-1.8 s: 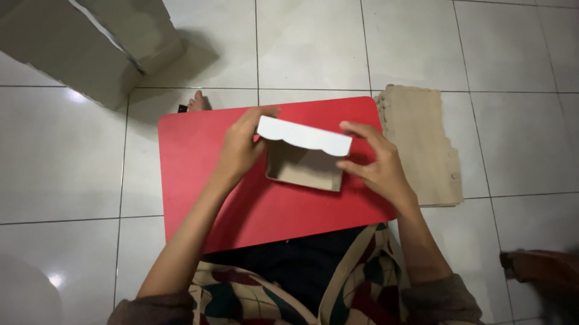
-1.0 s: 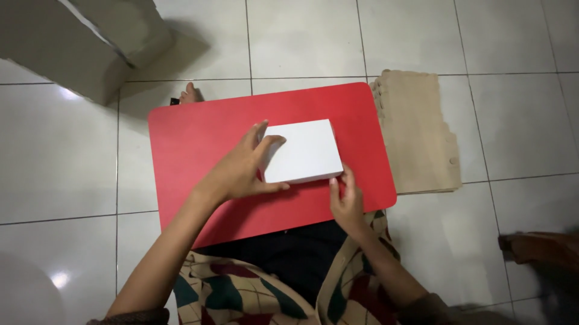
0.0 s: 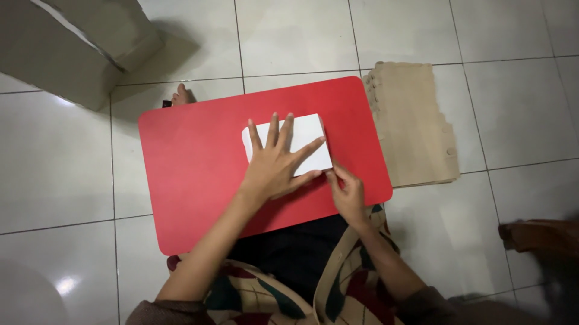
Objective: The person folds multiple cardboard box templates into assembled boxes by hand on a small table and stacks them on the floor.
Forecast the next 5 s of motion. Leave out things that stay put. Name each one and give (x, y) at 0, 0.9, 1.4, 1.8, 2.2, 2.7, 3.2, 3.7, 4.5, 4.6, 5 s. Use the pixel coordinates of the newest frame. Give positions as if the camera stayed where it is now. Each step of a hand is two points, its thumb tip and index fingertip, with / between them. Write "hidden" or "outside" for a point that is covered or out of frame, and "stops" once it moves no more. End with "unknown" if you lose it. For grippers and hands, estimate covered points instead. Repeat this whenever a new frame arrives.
white cardboard box: (288, 147) (285, 139) outside outside outside outside hidden hidden hidden hidden hidden
brown and white cardboard box template: (413, 125) (413, 125) (413, 125) (413, 125) (413, 125) (413, 125) (413, 125) (409, 117) (428, 110) (431, 110) (472, 72)
left hand: (320, 176)/(322, 139) (259, 174)/(240, 155) (310, 2)/outside outside outside (351, 96)/(346, 46) (378, 150)/(386, 132) (375, 168)/(373, 151) (398, 140)/(414, 132) (411, 132)/(423, 124) (454, 62)/(462, 65)
right hand: (328, 171)/(327, 154) (330, 149)/(326, 142) outside outside outside (409, 40)/(425, 20) (385, 170)/(410, 153) (378, 187)/(391, 151) (431, 149)/(431, 155) (445, 141)/(444, 148) (486, 119)/(490, 110)

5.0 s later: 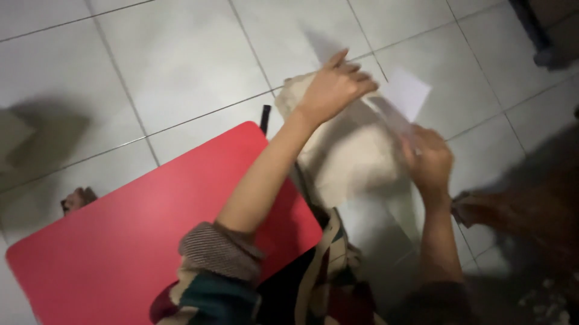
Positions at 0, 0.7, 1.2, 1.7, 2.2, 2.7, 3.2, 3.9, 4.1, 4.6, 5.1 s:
brown and white cardboard box template: (380, 97) (165, 240) (176, 245) (176, 245) (182, 237) (172, 223) (178, 227) (172, 232) (171, 228) (178, 223) (182, 225)
small red folding table: (167, 244) (167, 244) (178, 234) (173, 226) stops
left hand: (361, 88)/(369, 91) (164, 316)/(166, 293) (56, 315)/(49, 303) (42, 299)/(42, 288) outside/(156, 313) (164, 289)/(105, 282) (170, 317)/(140, 283) (132, 278)/(108, 266) (137, 259)/(85, 251) (181, 232)/(155, 207) (188, 233)/(147, 210)
right hand: (405, 140)/(407, 131) (242, 295)/(228, 290) (279, 171)/(286, 160) (276, 171)/(283, 162) (277, 275)/(242, 273) (241, 250)/(244, 221) (244, 279)/(239, 234) (243, 196)/(247, 170) (210, 210)/(200, 187) (201, 221)/(192, 197) (182, 198)/(157, 180)

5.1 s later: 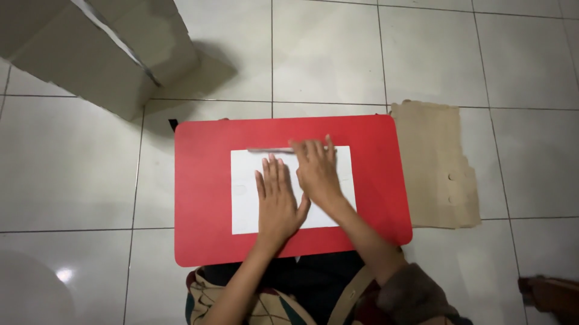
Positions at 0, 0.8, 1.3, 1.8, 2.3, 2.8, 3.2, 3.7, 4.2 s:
brown and white cardboard box template: (293, 188) (293, 185) (311, 145) (320, 200) (307, 200) (306, 196) (295, 197) (288, 192) (280, 177)
left hand: (306, 194)/(284, 161) (285, 145)/(288, 136) (289, 113)/(288, 111) (311, 150)/(310, 146) (345, 185)/(337, 184) (340, 192)/(340, 187) (336, 195)/(340, 188) (333, 203)/(339, 190) (333, 205)/(327, 178)
right hand: (302, 165)/(292, 142) (336, 168)/(355, 143) (377, 179)/(387, 162) (366, 167)/(376, 159) (357, 190)/(358, 196) (358, 191)/(365, 192) (344, 195)/(349, 199) (331, 197)/(342, 196) (338, 178)/(361, 170)

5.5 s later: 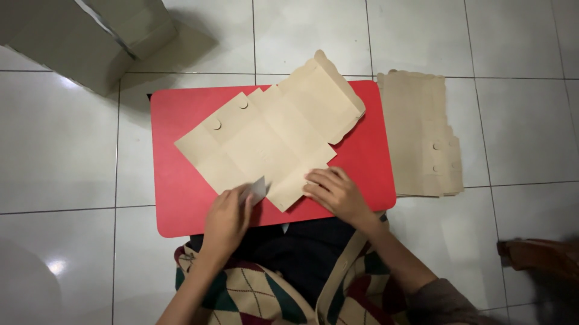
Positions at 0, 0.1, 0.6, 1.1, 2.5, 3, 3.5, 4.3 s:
brown and white cardboard box template: (276, 135) (276, 135) (278, 135) (273, 126) (241, 129) (241, 132) (263, 137) (250, 142)
left hand: (253, 198)/(249, 189) (258, 193)/(258, 178) (272, 181)/(278, 183) (282, 172)/(292, 159) (300, 155)/(286, 156) (278, 163)/(286, 166) (313, 183)/(291, 161) (285, 174)/(282, 156)
right hand: (304, 195)/(302, 188) (302, 197)/(303, 189) (332, 151)/(346, 139) (306, 160)/(323, 154) (296, 156)/(301, 158) (285, 153)/(297, 139) (301, 156)/(317, 133) (278, 170)/(297, 144)

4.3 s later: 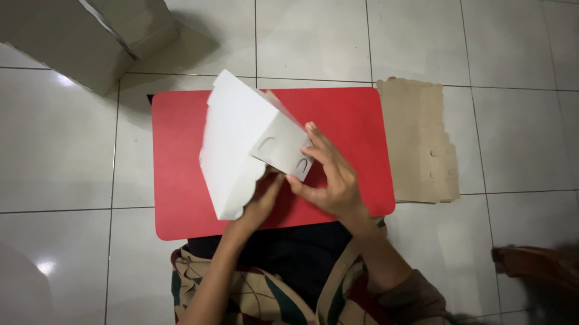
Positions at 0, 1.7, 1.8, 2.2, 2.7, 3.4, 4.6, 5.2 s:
brown and white cardboard box template: (253, 144) (241, 142) (240, 136) (311, 164) (285, 177) (291, 178) (285, 180) (279, 177)
left hand: (286, 177)/(284, 160) (275, 168)/(282, 148) (266, 184)/(286, 165) (290, 194)/(298, 183) (267, 183)/(269, 152) (289, 173)/(281, 158) (312, 210)/(297, 180) (286, 172)/(281, 160)
right hand: (283, 173)/(303, 148) (322, 164)/(314, 132) (348, 143)/(332, 116) (389, 164)/(346, 105) (335, 168)/(324, 144) (350, 163)/(335, 145) (347, 173)/(350, 191) (329, 181)/(333, 165)

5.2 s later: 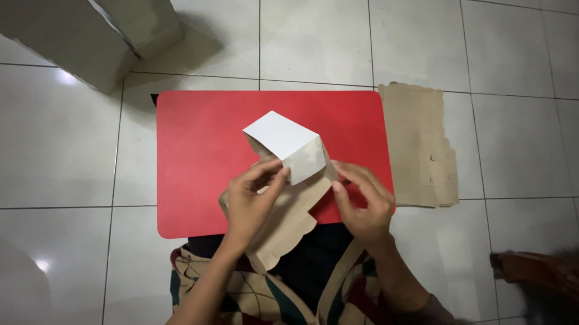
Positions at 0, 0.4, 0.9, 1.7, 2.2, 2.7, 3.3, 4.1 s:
brown and white cardboard box template: (282, 176) (274, 171) (273, 168) (273, 172) (276, 173) (269, 168) (270, 164) (269, 163)
left hand: (289, 172)/(284, 160) (297, 172)/(291, 159) (295, 174)/(290, 160) (291, 174)/(293, 157) (312, 202)/(307, 185) (302, 185)/(298, 186) (302, 178)/(300, 168) (301, 179)/(300, 166)
right hand: (331, 181)/(335, 166) (314, 172)/(317, 171) (311, 174)/(312, 177) (299, 179)/(321, 161) (295, 188)/(333, 139) (307, 184)/(316, 173) (312, 172)/(312, 171) (310, 173)/(310, 171)

